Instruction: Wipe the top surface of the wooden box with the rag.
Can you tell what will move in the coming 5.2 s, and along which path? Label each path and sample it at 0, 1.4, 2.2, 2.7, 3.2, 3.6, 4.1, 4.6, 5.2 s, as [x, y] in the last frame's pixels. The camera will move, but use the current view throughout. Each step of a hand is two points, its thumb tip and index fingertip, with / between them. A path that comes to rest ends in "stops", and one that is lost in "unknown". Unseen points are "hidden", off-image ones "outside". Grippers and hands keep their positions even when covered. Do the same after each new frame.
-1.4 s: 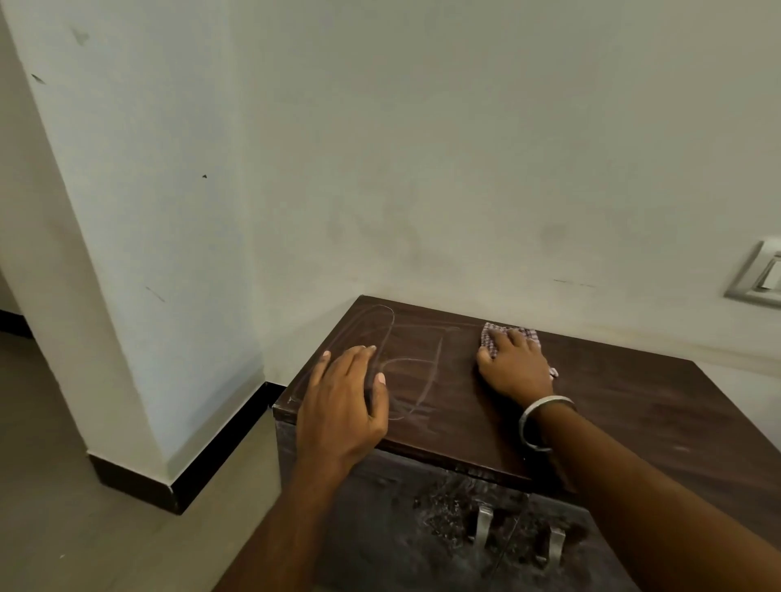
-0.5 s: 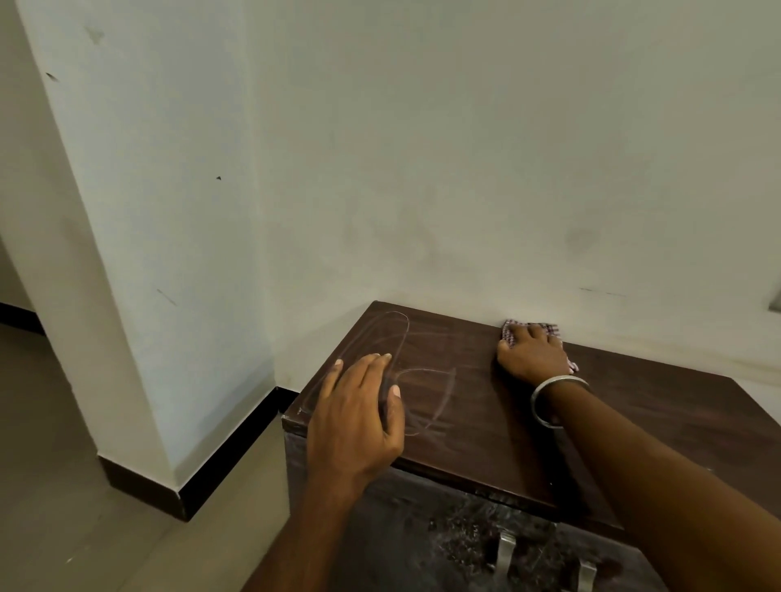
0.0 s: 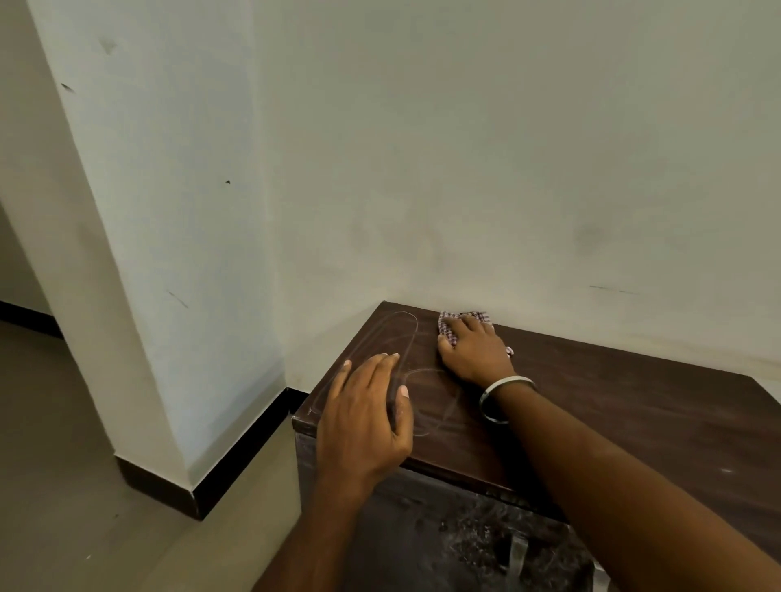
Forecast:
checkered rag: [469, 330] [457, 378] [483, 409] [540, 428] [418, 393] [486, 383] [441, 351] [412, 327] [427, 313]
left hand: [403, 386]/[397, 357] [403, 390]/[396, 358] [382, 384]/[375, 354] [363, 381]/[356, 357] [359, 380]/[354, 354] stops
right hand: [442, 337]/[447, 319] [416, 387]/[429, 359] [436, 421]/[452, 382] [496, 436]/[511, 395] [376, 404]/[390, 369] [445, 387]/[464, 359] [409, 358]/[422, 333] [381, 337]/[391, 316] [402, 324]/[409, 305]

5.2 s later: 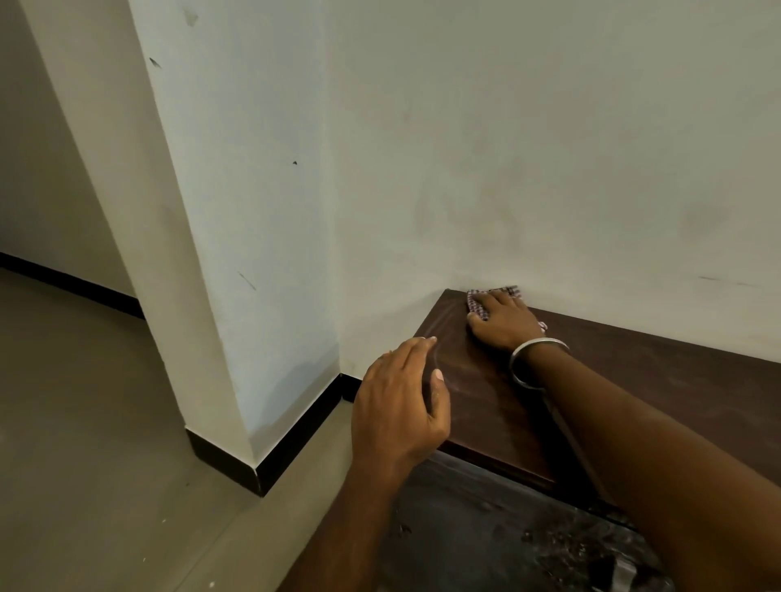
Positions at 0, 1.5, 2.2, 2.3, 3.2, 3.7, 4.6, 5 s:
checkered rag: [498, 303] [459, 300] [413, 360] [412, 367] outside [773, 399] outside outside
left hand: [439, 372]/[433, 340] [432, 366]/[423, 332] [369, 329]/[386, 319] [369, 328]/[387, 320] [465, 365]/[455, 344] [475, 372]/[460, 352] [466, 375]/[458, 356] [471, 376]/[457, 349]
right hand: [471, 314]/[477, 294] [443, 316]/[444, 291] [395, 386]/[389, 347] [392, 395]/[385, 352] outside [711, 396]/[723, 370] outside outside

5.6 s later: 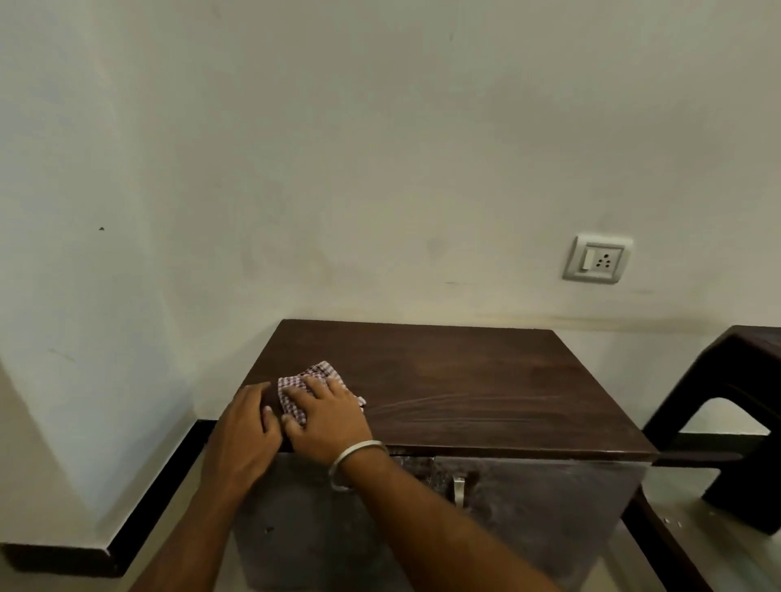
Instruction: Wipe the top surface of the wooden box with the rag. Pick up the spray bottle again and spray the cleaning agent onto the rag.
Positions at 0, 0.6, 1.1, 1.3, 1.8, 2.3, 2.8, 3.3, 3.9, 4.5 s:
checkered rag: [314, 389] [597, 410] [529, 415] [439, 421] [246, 440] [261, 549] [539, 525] outside outside outside
left hand: [268, 409]/[265, 389] [369, 431]/[363, 403] [340, 443]/[329, 419] [306, 452]/[294, 428] [215, 490]/[192, 459] [236, 512]/[255, 480] [562, 533]/[517, 447] outside outside outside
right hand: [286, 415]/[291, 384] [568, 420]/[572, 395] [492, 431]/[501, 397] [397, 457]/[412, 401] [209, 496]/[208, 442] [272, 537]/[228, 508] [532, 474]/[505, 459] outside outside outside

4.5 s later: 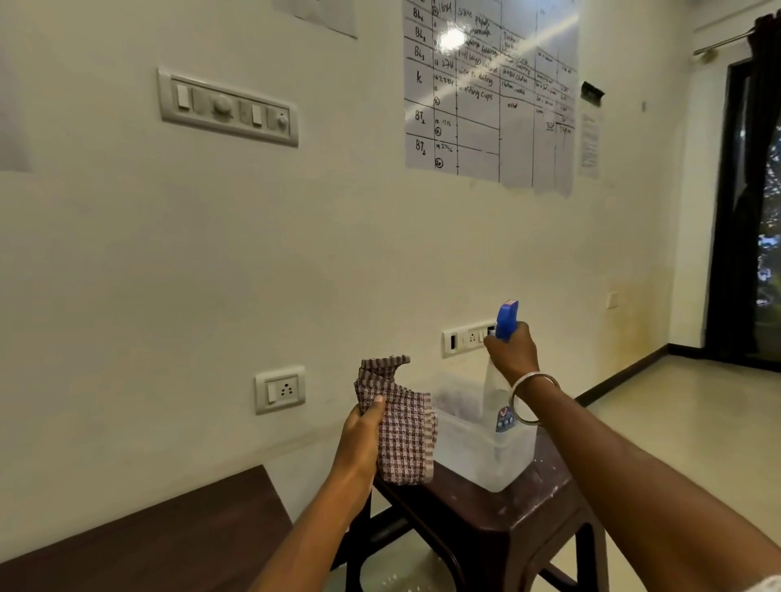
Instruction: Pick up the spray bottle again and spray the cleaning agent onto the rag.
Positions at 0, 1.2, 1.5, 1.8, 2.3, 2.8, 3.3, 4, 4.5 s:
checkered rag: [398, 424] [215, 432] [151, 452] [143, 477] [146, 479] [150, 483] [176, 479] [344, 386] [413, 354]
clear spray bottle with blue nozzle: [503, 382] [319, 526] outside outside outside outside outside [410, 418] [470, 318]
left hand: [380, 400]/[393, 400] [184, 410]/[231, 407] [130, 450]/[182, 444] [108, 464]/[160, 451] [110, 464]/[164, 450] [113, 471]/[163, 453] [142, 466]/[187, 450] [354, 399]/[338, 366] [420, 358]/[404, 337]
right hand: [490, 340]/[501, 330] [273, 399]/[273, 417] [127, 542]/[139, 557] [162, 518]/[174, 532] outside outside [200, 564]/[214, 579] [375, 310]/[383, 321] [461, 226]/[469, 234]

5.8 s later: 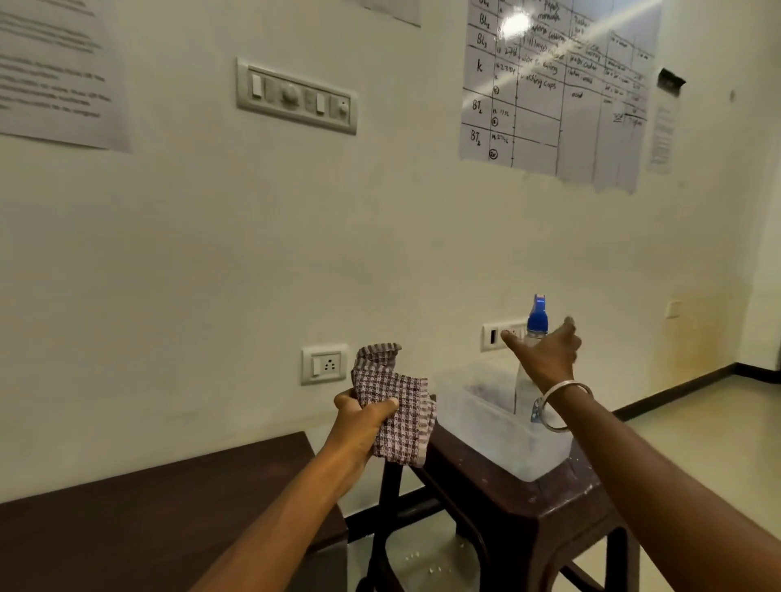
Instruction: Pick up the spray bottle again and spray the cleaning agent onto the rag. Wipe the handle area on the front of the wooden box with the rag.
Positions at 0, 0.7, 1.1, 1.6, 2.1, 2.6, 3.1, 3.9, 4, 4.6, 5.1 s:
checkered rag: [395, 405] [280, 498] outside outside outside outside outside outside outside outside outside
left hand: [396, 402]/[371, 394] [281, 490]/[281, 482] [179, 582]/[212, 584] outside outside outside outside outside outside outside outside
right hand: [503, 335]/[561, 322] [283, 542]/[276, 472] outside/[169, 569] outside outside outside outside outside outside outside outside

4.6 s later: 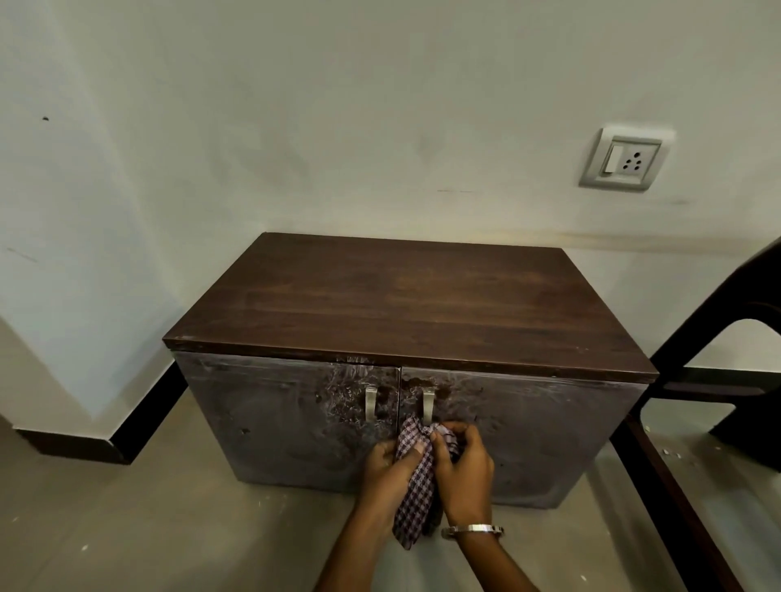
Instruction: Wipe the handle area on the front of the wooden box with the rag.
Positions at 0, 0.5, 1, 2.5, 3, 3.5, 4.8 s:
checkered rag: [421, 474] [411, 480] [382, 442] [368, 459] [367, 458] [369, 459] [621, 232]
left hand: [423, 444]/[414, 442] [413, 449]/[402, 454] [382, 415]/[370, 416] [361, 427]/[359, 432] [362, 426]/[358, 430] [363, 427]/[359, 432] [612, 179]/[590, 192]
right hand: [434, 433]/[441, 427] [427, 445]/[434, 449] [396, 409]/[404, 402] [378, 426]/[378, 423] [381, 424]/[382, 420] [382, 427]/[387, 423] [634, 202]/[654, 177]

